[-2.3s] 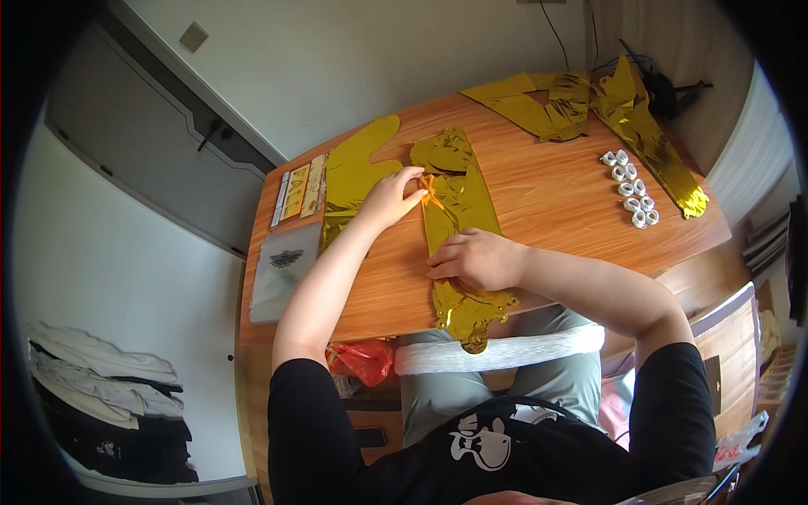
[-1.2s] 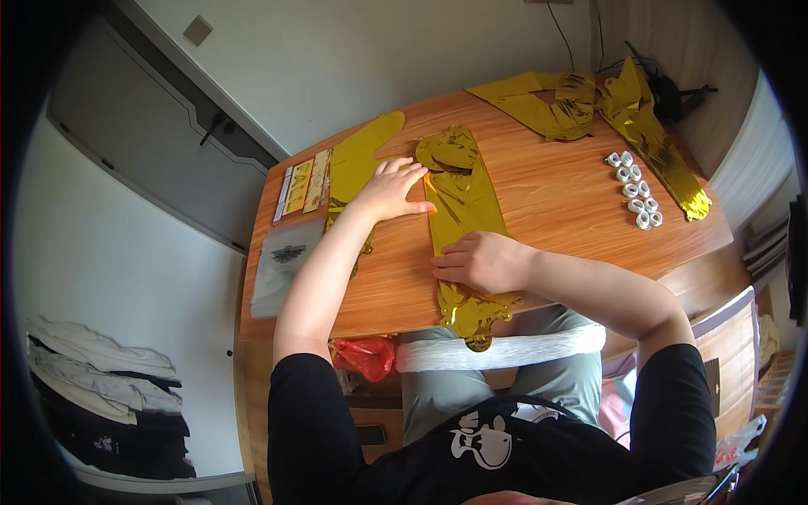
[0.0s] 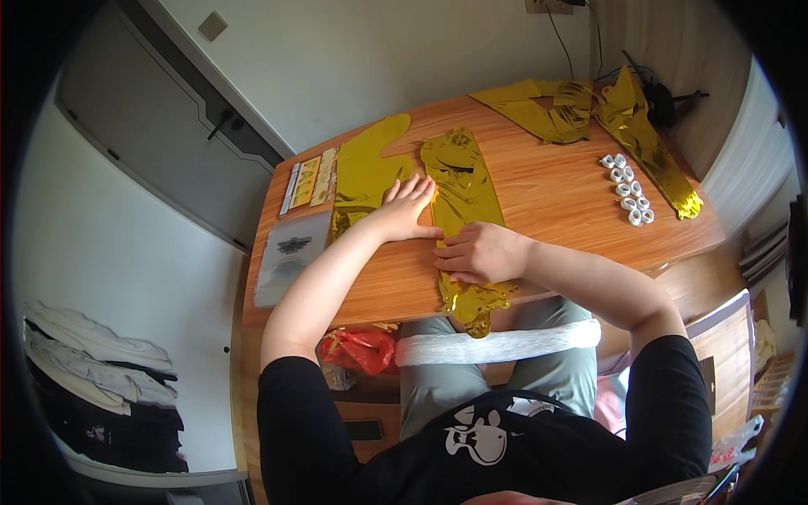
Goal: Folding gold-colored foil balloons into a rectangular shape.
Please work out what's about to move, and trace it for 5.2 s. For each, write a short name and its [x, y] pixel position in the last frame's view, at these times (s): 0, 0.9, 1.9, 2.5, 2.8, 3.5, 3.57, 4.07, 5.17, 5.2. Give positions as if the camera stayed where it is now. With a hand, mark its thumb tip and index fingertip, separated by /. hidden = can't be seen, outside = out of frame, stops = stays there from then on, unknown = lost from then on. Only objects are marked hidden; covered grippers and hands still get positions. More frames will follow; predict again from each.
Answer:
left hand: [442, 236]/[434, 182] [453, 220]/[462, 186] [475, 244]/[473, 195] [478, 267]/[477, 201] stops
right hand: [456, 279]/[445, 265] [457, 278]/[444, 261] [491, 222]/[489, 217] [508, 242]/[519, 213] [517, 236]/[514, 217] [482, 257]/[472, 246] [482, 258]/[469, 243] [492, 269]/[481, 253] [507, 275]/[491, 214] [504, 267]/[495, 211]

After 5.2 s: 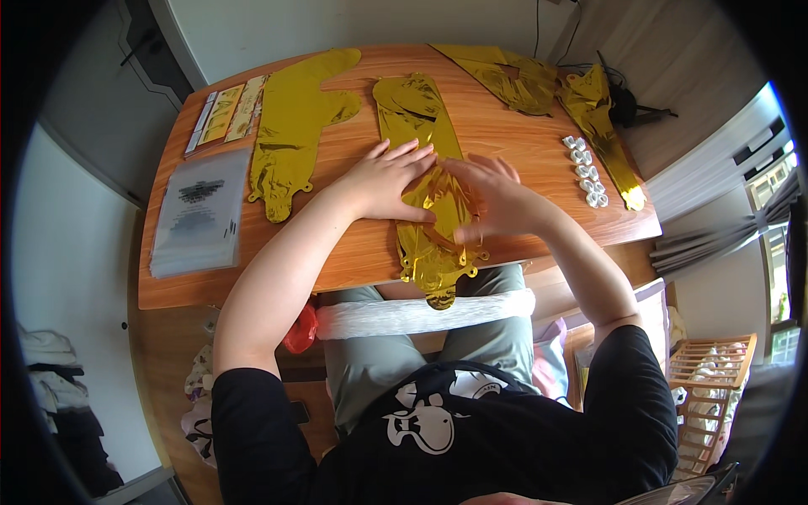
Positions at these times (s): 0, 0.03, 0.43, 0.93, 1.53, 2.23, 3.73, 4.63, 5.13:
gold foil balloon stack with red valve dot: [429, 182] [432, 181] [432, 183] [433, 192] [446, 218] [442, 219] [445, 219] [444, 191] [444, 200]
left hand: [430, 224]/[436, 152] [430, 224]/[436, 152] [430, 225]/[435, 152] [427, 240]/[439, 165] [446, 229]/[441, 165] [404, 260]/[452, 241] [408, 263]/[454, 240] [426, 253]/[421, 250] [427, 264]/[435, 238]
right hand: [464, 238]/[452, 169] [462, 230]/[456, 167] [479, 199]/[463, 189] [491, 226]/[468, 209] [483, 266]/[468, 252] [488, 267]/[478, 244] [482, 278]/[466, 262] [476, 241]/[471, 228] [476, 259]/[466, 238]

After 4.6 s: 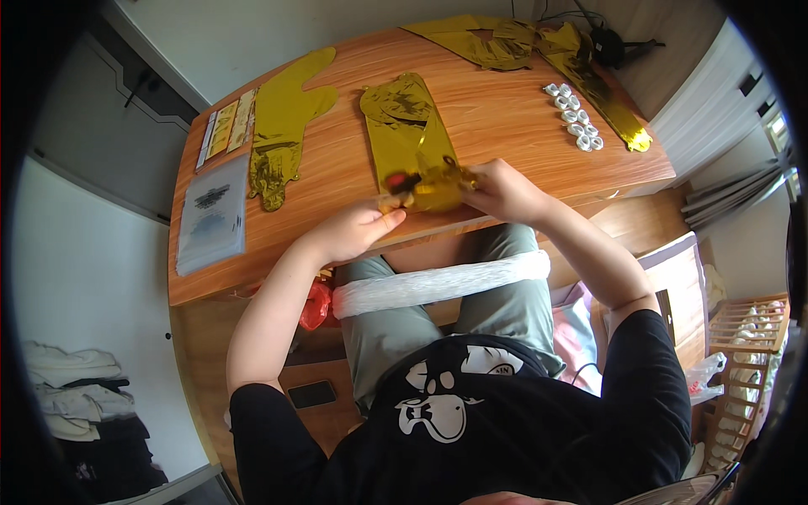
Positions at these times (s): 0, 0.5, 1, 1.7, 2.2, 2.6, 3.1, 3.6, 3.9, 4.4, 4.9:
gold foil balloon stack with red valve dot: [414, 158] [414, 166] [418, 182] [404, 150] stops
left hand: [405, 218]/[407, 218] [406, 229]/[413, 204] [394, 236]/[419, 220] [389, 212]/[381, 199] [386, 213]/[360, 167] [414, 254]/[407, 218] [455, 250]/[435, 199] [456, 253]/[434, 201] [457, 254]/[444, 204] stops
right hand: [453, 199]/[448, 189] [457, 218]/[444, 199] [470, 229]/[444, 217] [438, 185]/[453, 184] [434, 181]/[436, 161] [435, 181]/[435, 152] [434, 183]/[436, 155] [449, 180]/[447, 143] [468, 200]/[461, 154] [482, 206]/[468, 184] [477, 229]/[467, 203]

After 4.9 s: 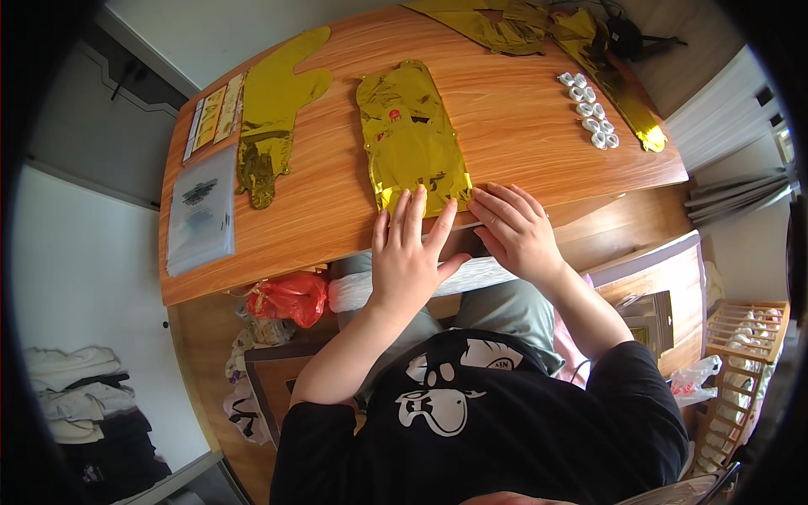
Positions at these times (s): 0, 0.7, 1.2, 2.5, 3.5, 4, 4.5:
gold foil balloon stack with red valve dot: [409, 139] [420, 156] [429, 167] [429, 194] [431, 199] [429, 186] [432, 196]
left hand: [463, 257]/[453, 201] [417, 247]/[417, 207] [396, 250]/[407, 193] [384, 234]/[411, 206] [394, 231]/[409, 213] [400, 227]/[405, 208] [400, 234]/[403, 218]
right hand: [482, 228]/[474, 201] [483, 228]/[477, 221] [496, 234]/[478, 211] [482, 222]/[457, 197] [471, 231]/[454, 209] [476, 226]/[458, 207] [476, 224]/[462, 208]

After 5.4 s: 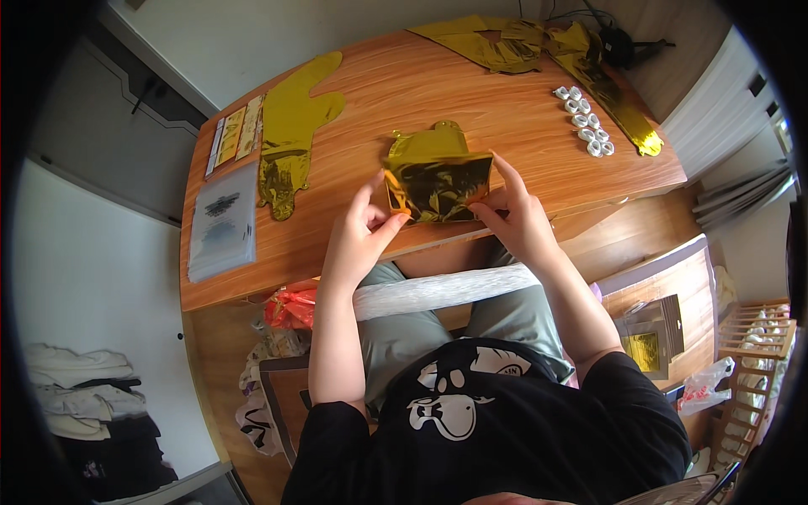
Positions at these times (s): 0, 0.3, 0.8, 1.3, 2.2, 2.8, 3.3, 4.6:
left hand: [402, 215]/[388, 186] [403, 218]/[383, 176] [415, 219]/[413, 196] [432, 234]/[429, 204] [454, 194]/[456, 150] unknown
right hand: [477, 207]/[494, 152] [476, 199]/[502, 139] [473, 194]/[486, 138] [470, 192]/[477, 140] [491, 206]/[496, 163] [486, 215]/[486, 181] [429, 179]/[435, 140] unknown

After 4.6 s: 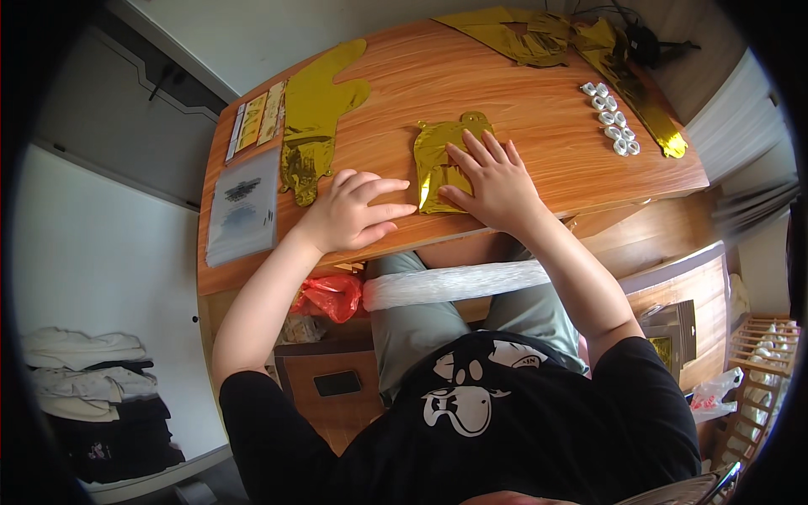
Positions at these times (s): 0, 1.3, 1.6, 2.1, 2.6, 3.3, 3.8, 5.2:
left hand: [394, 236]/[415, 210] [414, 216]/[407, 209] [407, 220]/[416, 203] [405, 241]/[418, 212] [413, 239]/[420, 208] [491, 183]/[464, 127] [491, 188]/[465, 135] [491, 193]/[462, 133]

